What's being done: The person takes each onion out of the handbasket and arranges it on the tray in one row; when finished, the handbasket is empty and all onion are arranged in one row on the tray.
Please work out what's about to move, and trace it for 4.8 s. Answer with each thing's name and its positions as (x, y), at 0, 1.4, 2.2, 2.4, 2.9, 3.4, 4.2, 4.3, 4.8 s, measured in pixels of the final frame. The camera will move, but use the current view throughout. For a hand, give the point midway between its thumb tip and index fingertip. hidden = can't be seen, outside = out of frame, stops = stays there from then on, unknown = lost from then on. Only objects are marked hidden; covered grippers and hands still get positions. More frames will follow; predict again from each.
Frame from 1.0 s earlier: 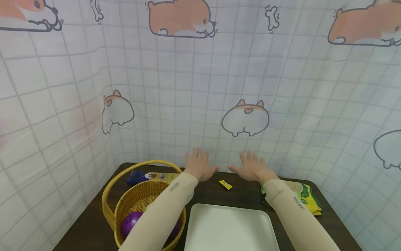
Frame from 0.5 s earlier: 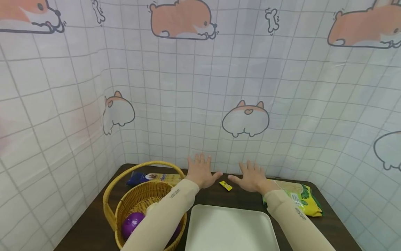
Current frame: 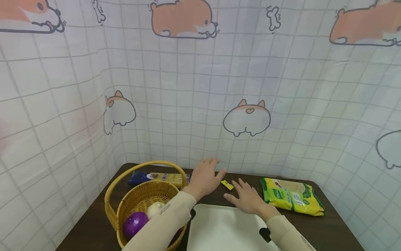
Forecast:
purple onion: (174, 227) (174, 227) (169, 226) (169, 226) (168, 228) (174, 215) (198, 211) (201, 211) (205, 217)
left hand: (221, 164) (102, 173) (128, 196) stops
right hand: (227, 185) (170, 219) (166, 226) (166, 228) (164, 226) (170, 210) (193, 205) (195, 206) (201, 213)

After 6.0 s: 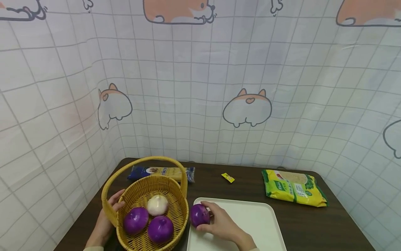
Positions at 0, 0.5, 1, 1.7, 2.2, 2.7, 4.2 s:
right hand: (199, 210) (201, 209) (203, 203) (183, 210) (165, 221) (154, 225) (159, 223)

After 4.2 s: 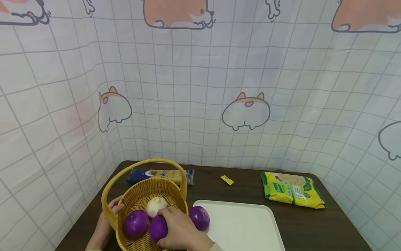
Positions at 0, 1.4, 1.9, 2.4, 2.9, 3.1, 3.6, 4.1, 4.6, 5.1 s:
purple onion: (160, 229) (202, 210) (214, 206) (221, 212) (224, 214) (224, 214) (223, 218) stops
right hand: (158, 226) (198, 205) (209, 201) (216, 207) (220, 208) (220, 209) (218, 213) (217, 214) (218, 212) (220, 198)

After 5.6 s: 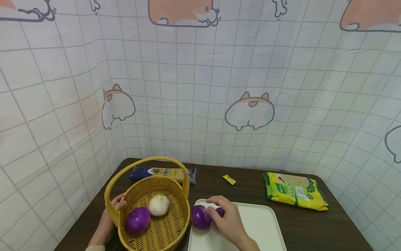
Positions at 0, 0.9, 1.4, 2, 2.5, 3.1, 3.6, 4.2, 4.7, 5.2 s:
white onion: (159, 206) (159, 206) (159, 206) (158, 206) (158, 205) (158, 208) (159, 214) (161, 213) (167, 210) (181, 213)
right hand: (206, 202) (173, 225) (164, 218) (160, 204) (160, 202) (159, 206) (157, 211) (159, 209) (164, 205) (176, 207)

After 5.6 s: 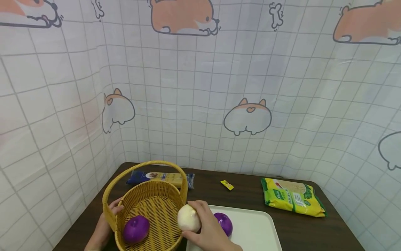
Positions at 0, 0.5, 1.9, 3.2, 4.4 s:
white onion: (189, 219) (208, 219) (246, 216) (246, 226) (244, 228)
right hand: (184, 213) (203, 212) (241, 208) (241, 220) (240, 221)

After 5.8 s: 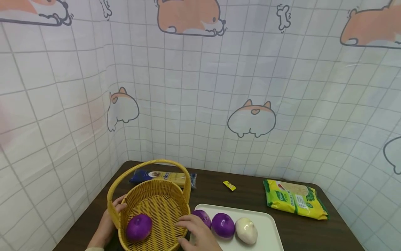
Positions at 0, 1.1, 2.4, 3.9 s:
purple onion: (139, 228) (139, 228) (138, 234) (164, 219)
right hand: (176, 227) (150, 219) (139, 230) (162, 213)

